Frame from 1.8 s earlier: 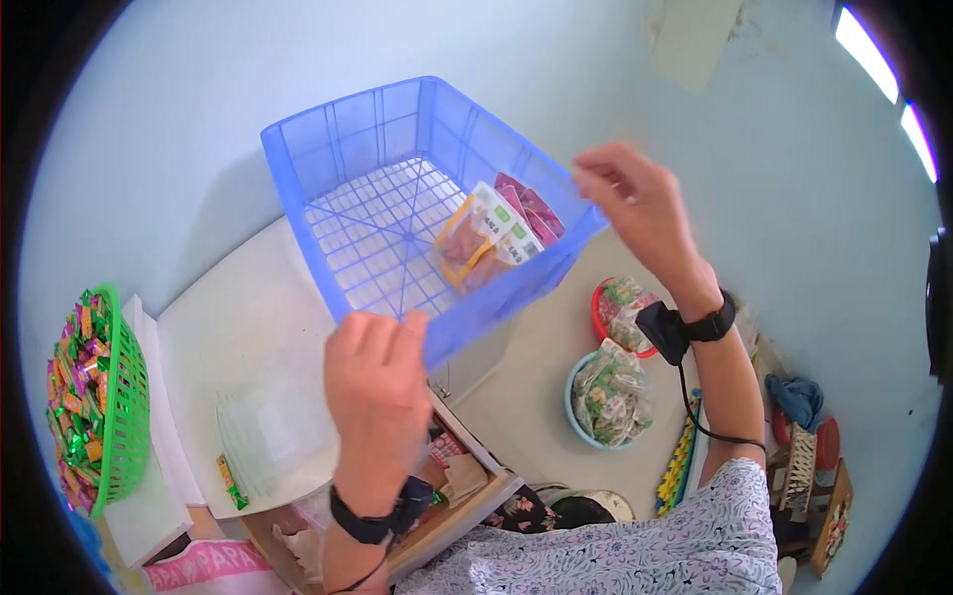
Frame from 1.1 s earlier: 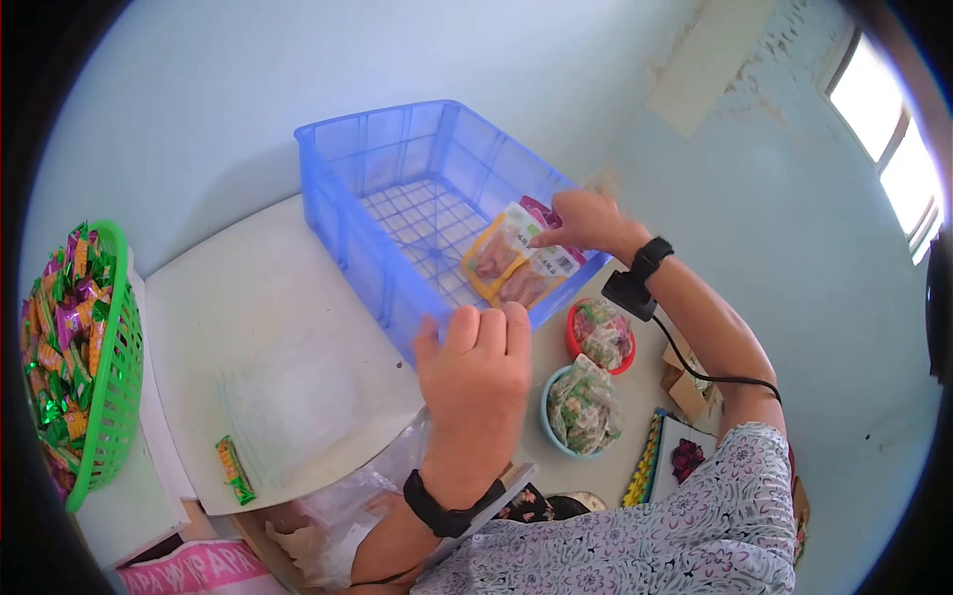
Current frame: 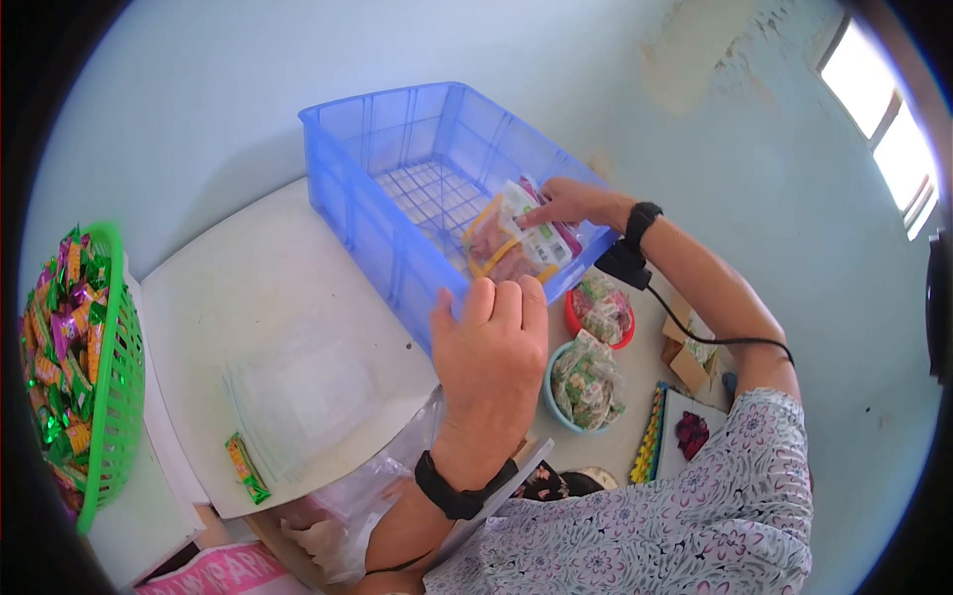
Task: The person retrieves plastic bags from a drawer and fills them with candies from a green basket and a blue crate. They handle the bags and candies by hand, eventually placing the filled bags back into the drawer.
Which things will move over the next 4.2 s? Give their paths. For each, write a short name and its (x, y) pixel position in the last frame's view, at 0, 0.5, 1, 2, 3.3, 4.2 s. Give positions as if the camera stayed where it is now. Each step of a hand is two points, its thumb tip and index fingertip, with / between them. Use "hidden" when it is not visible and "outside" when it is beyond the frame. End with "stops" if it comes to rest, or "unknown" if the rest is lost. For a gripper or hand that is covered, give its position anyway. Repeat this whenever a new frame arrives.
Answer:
blue plastic crate: (444, 211) (503, 222) (488, 226) (468, 231) (475, 216) (518, 197)
bunch of yellow and purple snack packets: (518, 238) (511, 219) (568, 298) (613, 368) (608, 381) (614, 367)
right hand: (519, 223)/(541, 224) (515, 192)/(524, 180) unknown

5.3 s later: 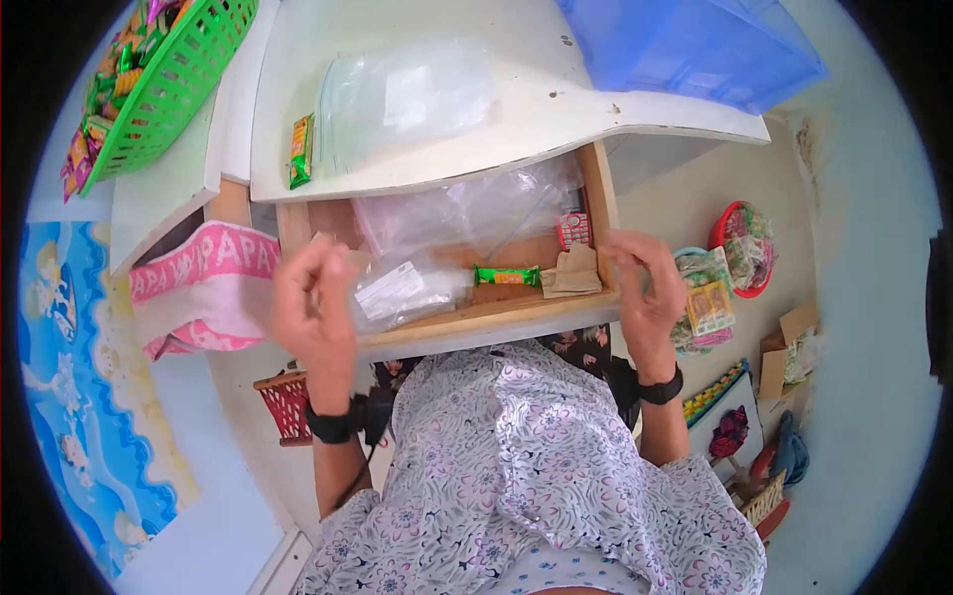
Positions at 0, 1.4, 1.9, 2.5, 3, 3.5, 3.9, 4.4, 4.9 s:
single clear zip bag: hidden (475, 220) (483, 207) (478, 209) (498, 146) (380, 173) (415, 155) (387, 94) hidden
left hand: (328, 258)/(317, 239) (398, 306)/(374, 251) (424, 297)/(392, 224) (460, 235)/(439, 184) (346, 200)/(364, 134) (323, 202)/(359, 165) (329, 176)/(358, 155) (312, 83)/(268, 45) (359, 300)/(350, 276)
right hand: (625, 253)/(620, 237) (558, 223)/(567, 200) (570, 234)/(567, 223) (573, 147)/(565, 134) (602, 111)/(626, 86) (549, 176)/(557, 104) (513, 136)/(515, 160) (464, 60)/(493, 72) (508, 333)/(510, 308)

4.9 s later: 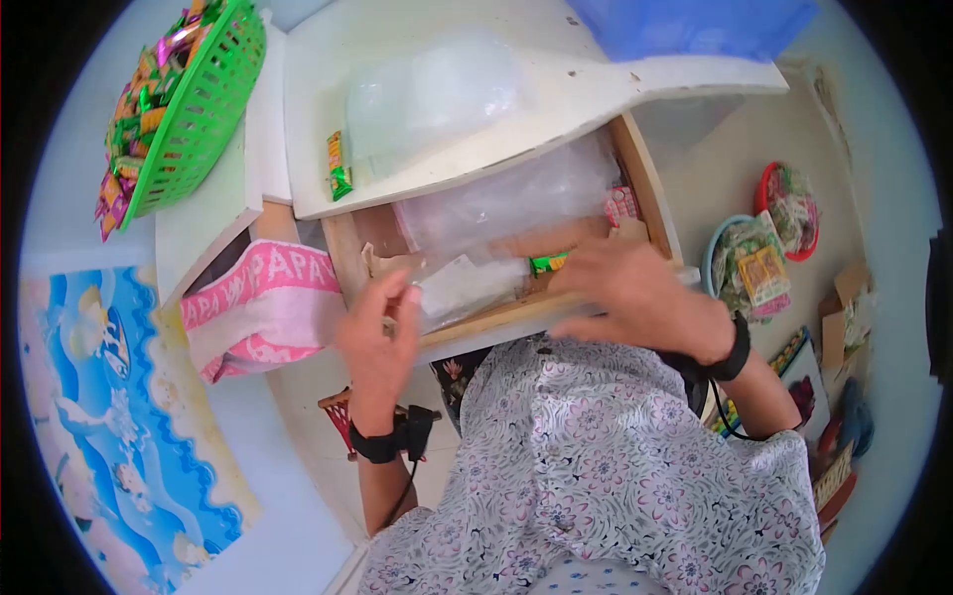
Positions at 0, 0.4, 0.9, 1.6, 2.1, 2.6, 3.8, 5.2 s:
wooden drawer: (499, 238) (509, 236) (527, 257) (529, 247) (526, 252) (525, 253) (514, 266) (485, 214)
left hand: (415, 297)/(404, 273) (499, 354)/(494, 318) (516, 408)/(526, 375) (522, 408)/(529, 375) (511, 400)/(511, 371) (521, 386)/(525, 358) (509, 388)/(519, 362) (467, 293)/(457, 274)
right hand: (568, 310)/(567, 285) (588, 312)/(584, 303) (616, 364)/(614, 356) (610, 357)/(606, 351) (605, 361)/(599, 351) (617, 342)/(610, 334) (616, 345)/(595, 328) (542, 258)/(532, 216)

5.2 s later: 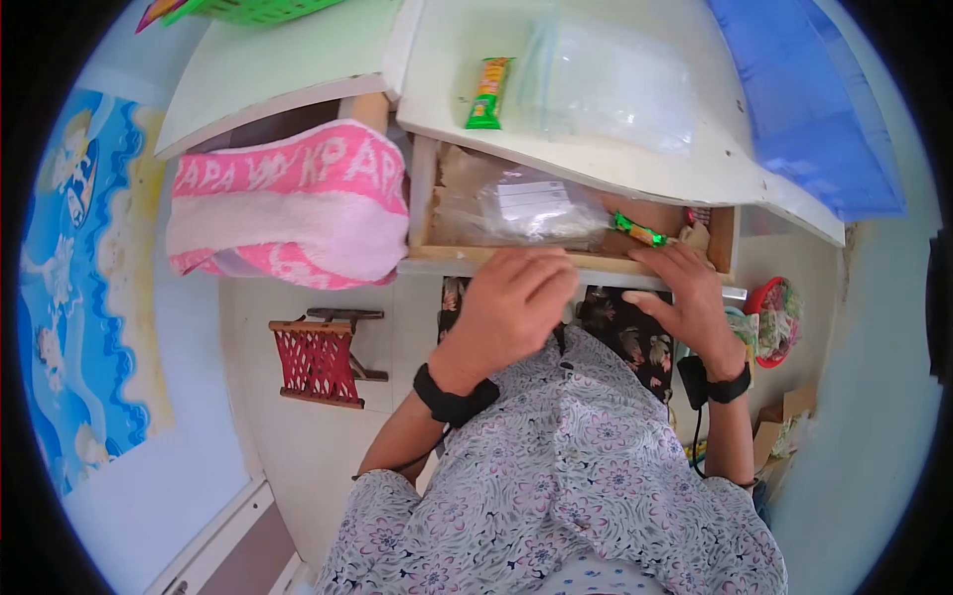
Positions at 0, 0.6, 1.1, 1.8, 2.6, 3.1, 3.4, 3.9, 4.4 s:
clear pack of small bags with white label: (533, 208) (517, 211) (531, 208) (515, 211) (582, 222) stops
green and orange wrapped candy: (488, 92) (488, 92) (488, 92) (488, 92) (488, 92) (488, 90) (488, 88) (511, 72) (511, 72)
left hand: (565, 298)/(572, 278) (507, 343)/(518, 329) (495, 318)/(504, 307) (499, 259)/(507, 241) (661, 147)/(662, 85) (596, 111)/(575, 43) (492, 107)/(456, 52) (577, 111)/(572, 53) (585, 147)/(599, 120)
right hand: (634, 293)/(643, 253) (571, 241)/(564, 180) (586, 227)/(586, 192) (555, 236)/(559, 199) (730, 185)/(746, 146) (769, 209)/(782, 180) (738, 223)/(746, 200) (710, 108)/(744, 84) (646, 78)/(648, 23)

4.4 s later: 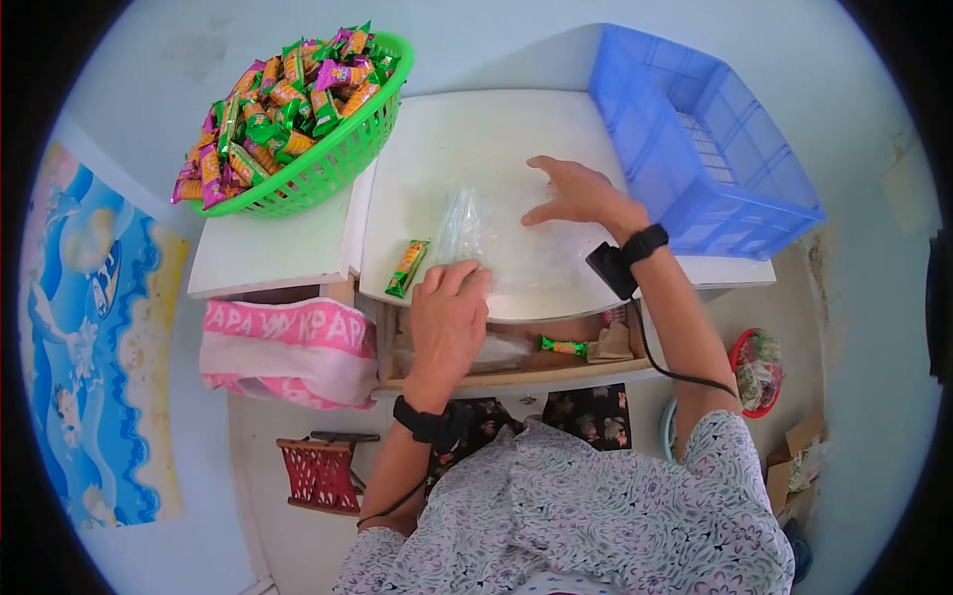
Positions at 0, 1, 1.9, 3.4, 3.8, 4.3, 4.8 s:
stack of clear zip bags: (509, 238) (519, 213) (469, 188) (457, 183) (443, 188) (462, 168) (522, 354)
left hand: (480, 297)/(486, 275) (460, 292)/(422, 250) (427, 194)/(410, 134) (397, 286)/(393, 244) (458, 264)/(444, 225) (447, 268)/(441, 233) (493, 381)/(434, 311)
right hand: (529, 223)/(533, 168) (541, 211)/(537, 202) (544, 270)/(543, 253) (498, 161)/(533, 154) (481, 198)/(511, 182) (496, 182)/(509, 175) (585, 368)/(587, 362)

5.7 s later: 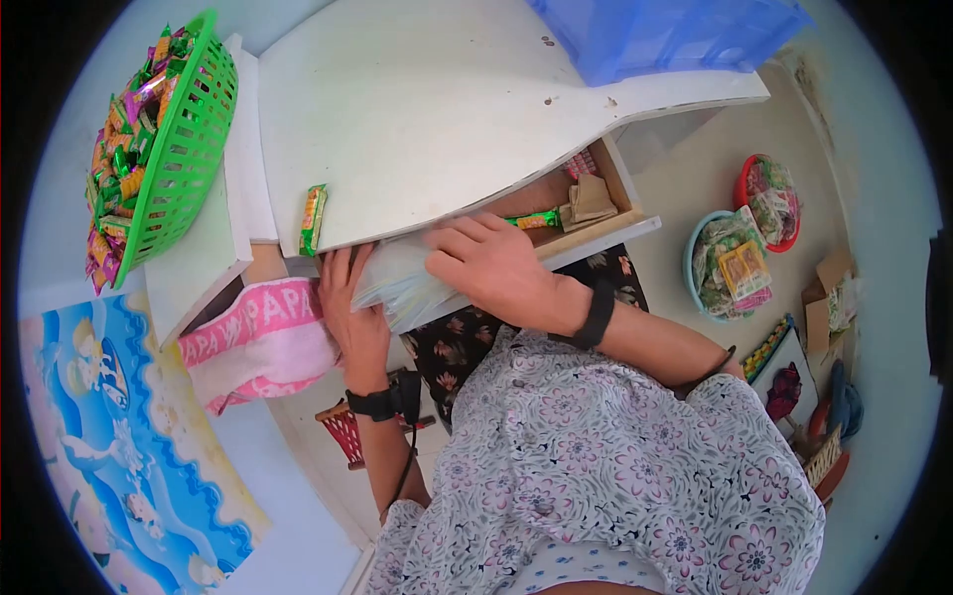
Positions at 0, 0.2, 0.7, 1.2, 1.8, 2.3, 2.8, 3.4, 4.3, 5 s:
stack of clear zip bags: (410, 280) (420, 273) (423, 261) (430, 269) stops
green and orange wrapped candy: (532, 220) (532, 220) (532, 220) (513, 228) (490, 208) (450, 121) stops
green basket of candies: (159, 149) (159, 149) (159, 149) (159, 149) (159, 149) (155, 151) (164, 138) (296, 60) (318, 40) (291, 35)
left hand: (372, 291)/(372, 247) (364, 320)/(363, 274) (443, 276)/(432, 271) (417, 289)/(409, 269) (213, 317)/(189, 297) (96, 288)/(105, 280) (106, 247)/(109, 234) (159, 104)/(135, 111) (170, 89)/(148, 91) unknown
right hand: (462, 276)/(442, 262) (463, 289)/(455, 271) (470, 307)/(464, 269) (532, 222)/(523, 215) (495, 222)/(499, 191) (456, 133)/(460, 110) (452, 132)/(453, 103) (469, 123)/(474, 78) (490, 42)/(474, 39) (482, 54)/(487, 22)

